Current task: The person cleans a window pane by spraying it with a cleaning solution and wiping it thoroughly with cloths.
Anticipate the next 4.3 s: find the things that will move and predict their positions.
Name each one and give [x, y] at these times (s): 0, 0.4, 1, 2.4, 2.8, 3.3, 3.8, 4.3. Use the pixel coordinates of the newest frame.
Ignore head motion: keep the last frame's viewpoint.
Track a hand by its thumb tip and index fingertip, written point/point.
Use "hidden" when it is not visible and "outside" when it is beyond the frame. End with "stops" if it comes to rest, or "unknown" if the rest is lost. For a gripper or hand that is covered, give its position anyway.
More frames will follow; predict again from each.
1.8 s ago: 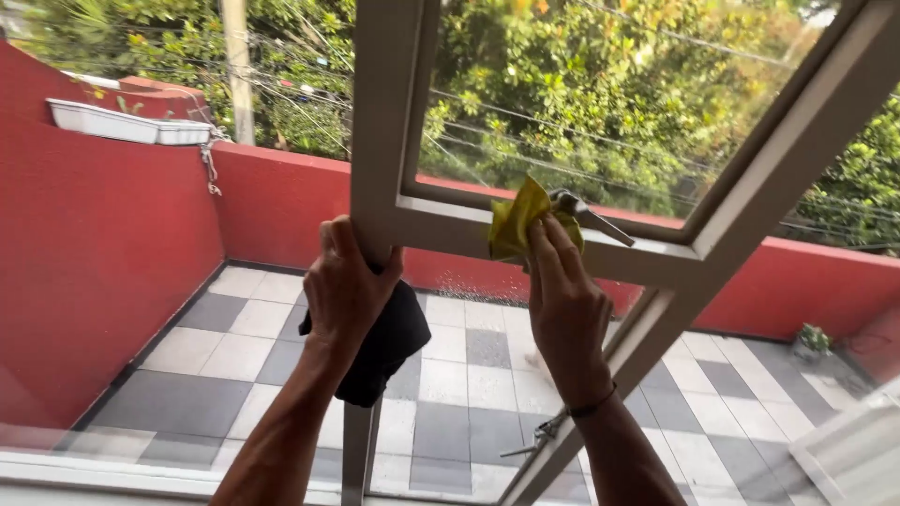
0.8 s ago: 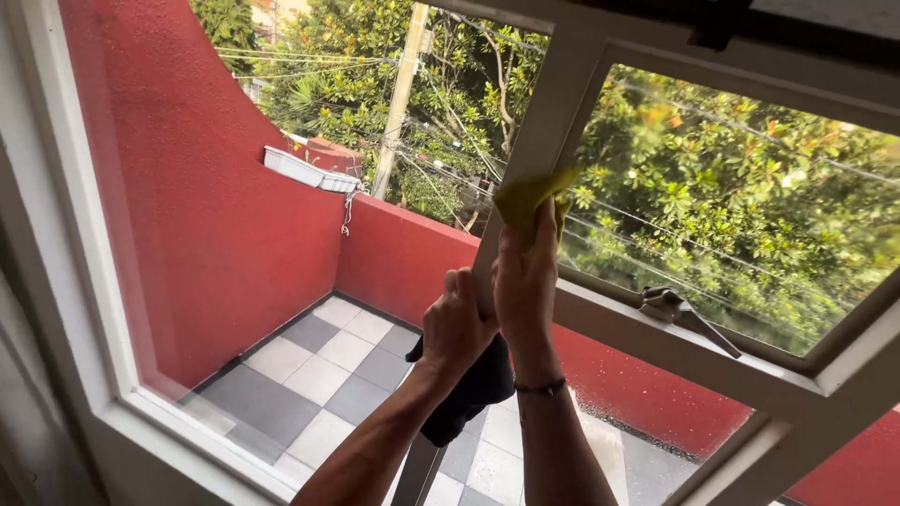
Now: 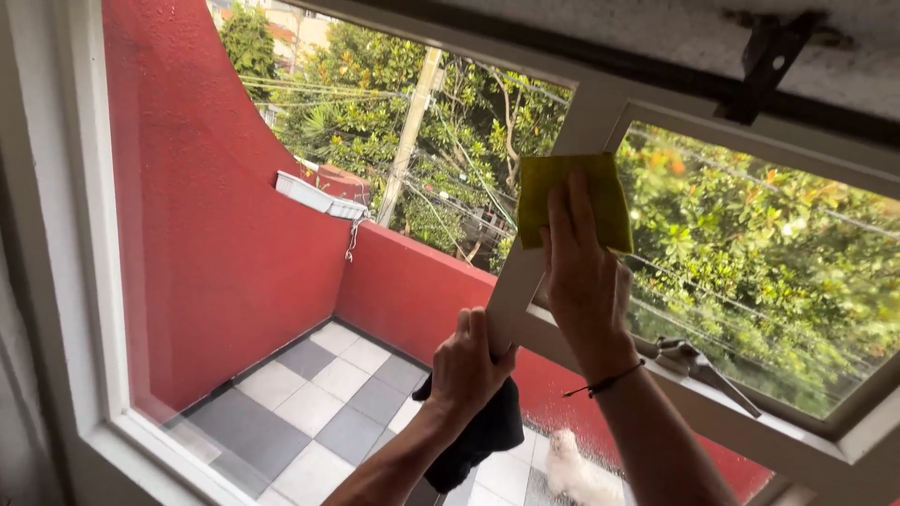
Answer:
yellow-green cloth: [572, 201] [551, 84] [518, 61] outside [899, 483] outside [894, 474] [747, 471]
black cloth: [481, 429] [489, 425] [489, 413] [490, 419] [495, 427] [488, 431] [491, 430] outside
left hand: [514, 348]/[486, 322] [518, 348]/[488, 325] [517, 348]/[487, 328] [518, 352]/[480, 323] [521, 356]/[483, 325] [519, 354]/[481, 323] [521, 365]/[481, 318] [677, 496]/[700, 401]
right hand: [554, 231]/[554, 188] [563, 105]/[539, 75] [529, 78]/[512, 48] outside outside/[892, 496] outside outside/[872, 505] [751, 492]/[700, 456]

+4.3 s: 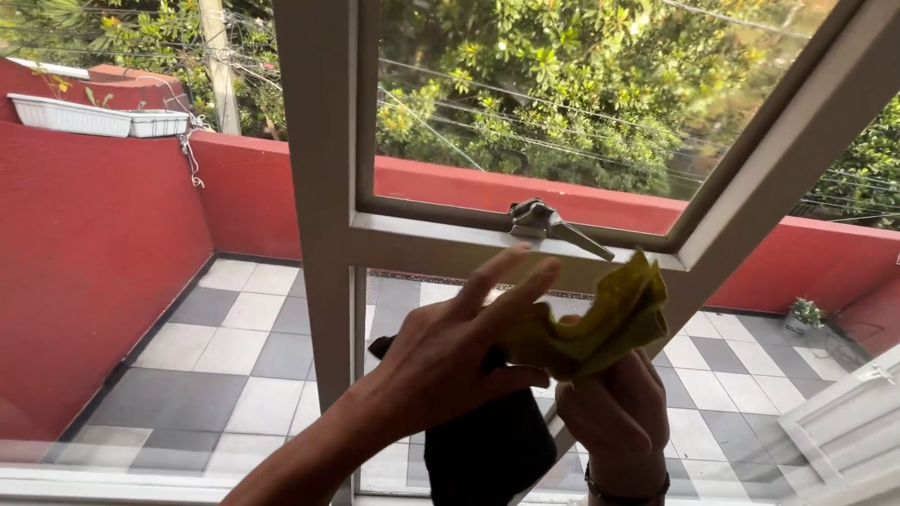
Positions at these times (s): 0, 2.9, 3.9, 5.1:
yellow-green cloth: [598, 326] [719, 35] outside outside
black cloth: [481, 443] [404, 407] [417, 296] [422, 287]
left hand: [538, 375]/[544, 277] [411, 397]/[415, 356] [421, 299]/[395, 276] [422, 291]/[396, 272]
right hand: [605, 335]/[557, 321] [601, 85]/[647, 22] [398, 56]/outside [407, 80]/outside

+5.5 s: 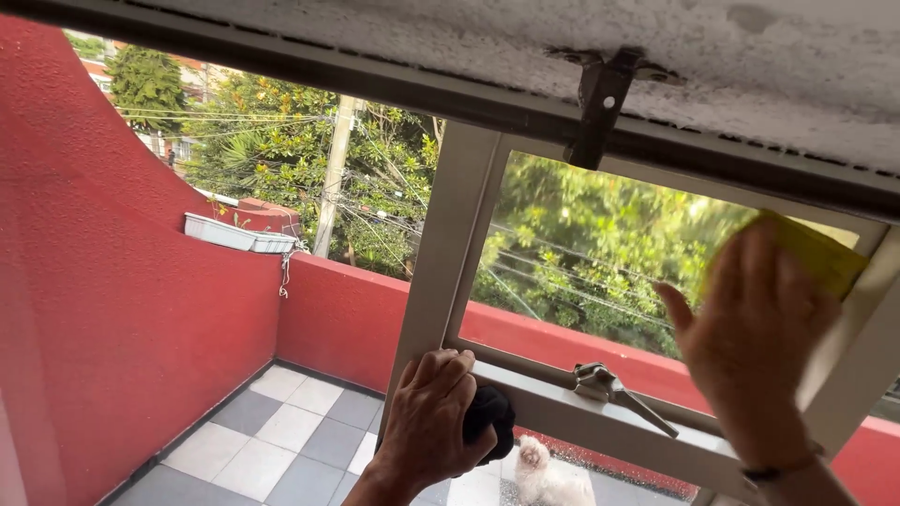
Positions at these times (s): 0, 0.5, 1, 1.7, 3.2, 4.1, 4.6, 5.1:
yellow-green cloth: [795, 256] [641, 221] [853, 269] [851, 281] [704, 325] [643, 349] [550, 332] [559, 238]
right hand: [652, 285]/[729, 226] [566, 270]/[592, 207] [768, 314]/[844, 251] [844, 319]/[839, 348] [718, 337]/[722, 341] [645, 356]/[635, 364] [567, 347]/[555, 342] [572, 259]/[576, 255]

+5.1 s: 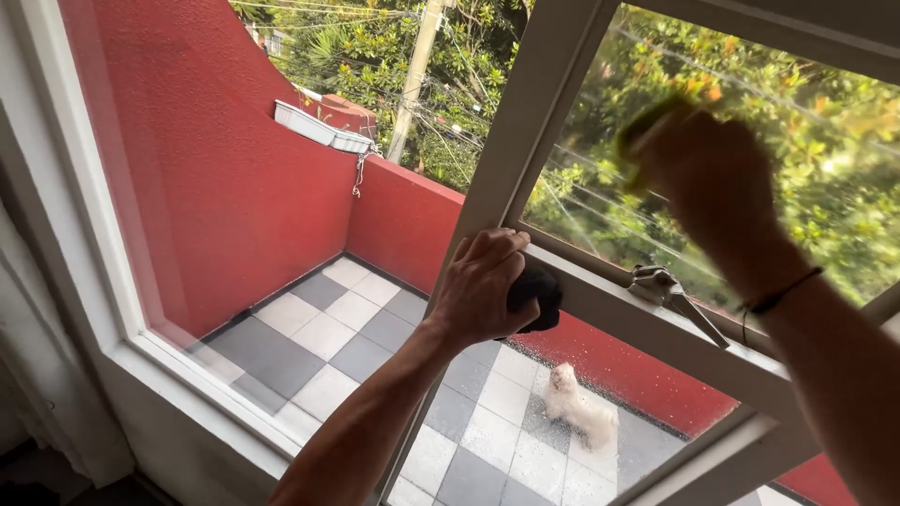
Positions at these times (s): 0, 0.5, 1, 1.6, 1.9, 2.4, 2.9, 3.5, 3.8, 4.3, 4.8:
yellow-green cloth: [652, 134] [624, 99] [556, 177] [544, 192] [607, 184] [611, 95] [645, 48] [573, 178] [642, 41] outside [846, 133]
right hand: [662, 159]/[667, 154] [594, 155]/[607, 156] [543, 201]/[551, 208] [541, 229]/[547, 238] [617, 216]/[602, 210] [610, 127]/[604, 131] [555, 197]/[551, 206] [560, 185]/[563, 196] [635, 71]/[634, 69] [868, 127]/[863, 141] [786, 168]/[814, 144]

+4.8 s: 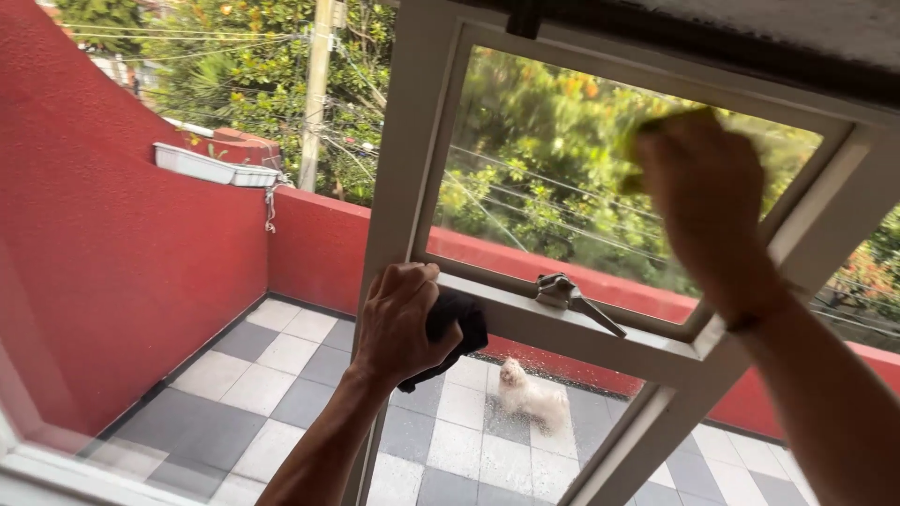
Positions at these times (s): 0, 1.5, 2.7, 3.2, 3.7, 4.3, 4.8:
yellow-green cloth: [664, 138] [769, 166] [583, 265] [496, 246] [446, 232] [461, 228] [452, 204]
black cloth: [457, 327] [448, 331] [456, 340] [449, 346] [463, 354] stops
left hand: [452, 322]/[432, 302] [447, 320]/[438, 277] [464, 305]/[444, 285] [466, 304]/[451, 280] [473, 311]/[458, 284] [473, 309]/[461, 275] [465, 314]/[456, 284]
right hand: [629, 170]/[642, 149] [798, 164]/[809, 174] [569, 269]/[578, 266] [492, 278]/[487, 273] [431, 263]/[433, 259] [454, 260]/[461, 261] [454, 211]/[456, 215]

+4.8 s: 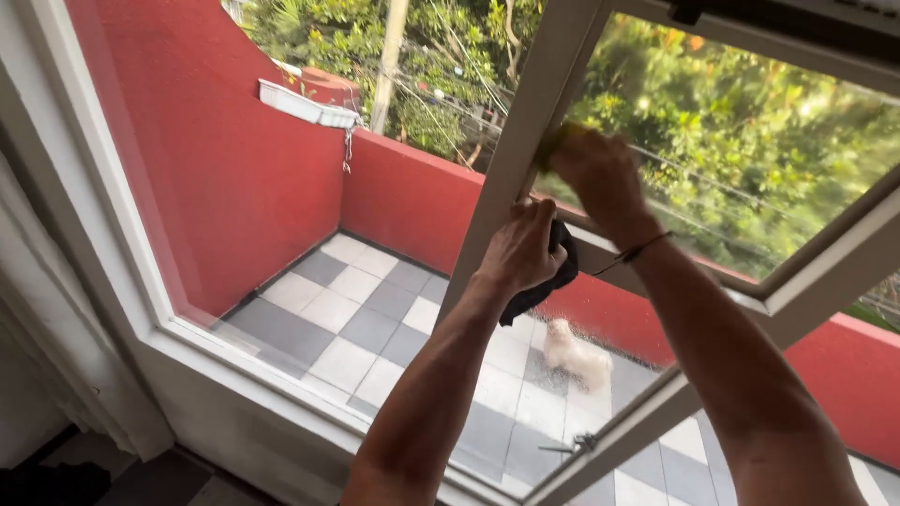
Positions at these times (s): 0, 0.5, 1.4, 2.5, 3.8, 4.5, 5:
yellow-green cloth: [560, 143] [561, 148] [548, 146] [628, 45] [670, 312] [557, 240] [565, 307]
black cloth: [548, 277] [552, 271] [532, 254] [535, 261] [571, 315] [567, 339] [637, 351]
left hand: [556, 242]/[551, 216] [559, 243]/[554, 219] [546, 225]/[543, 196] [547, 235]/[544, 206] [571, 310]/[608, 274] [558, 260]/[570, 255] [545, 315]/[563, 303]
right hand: [560, 151]/[563, 153] [557, 160]/[561, 159] [544, 158]/[546, 153] [604, 70]/[613, 64] [694, 336]/[699, 337] [583, 359]/[594, 322] [675, 351]/[675, 331]

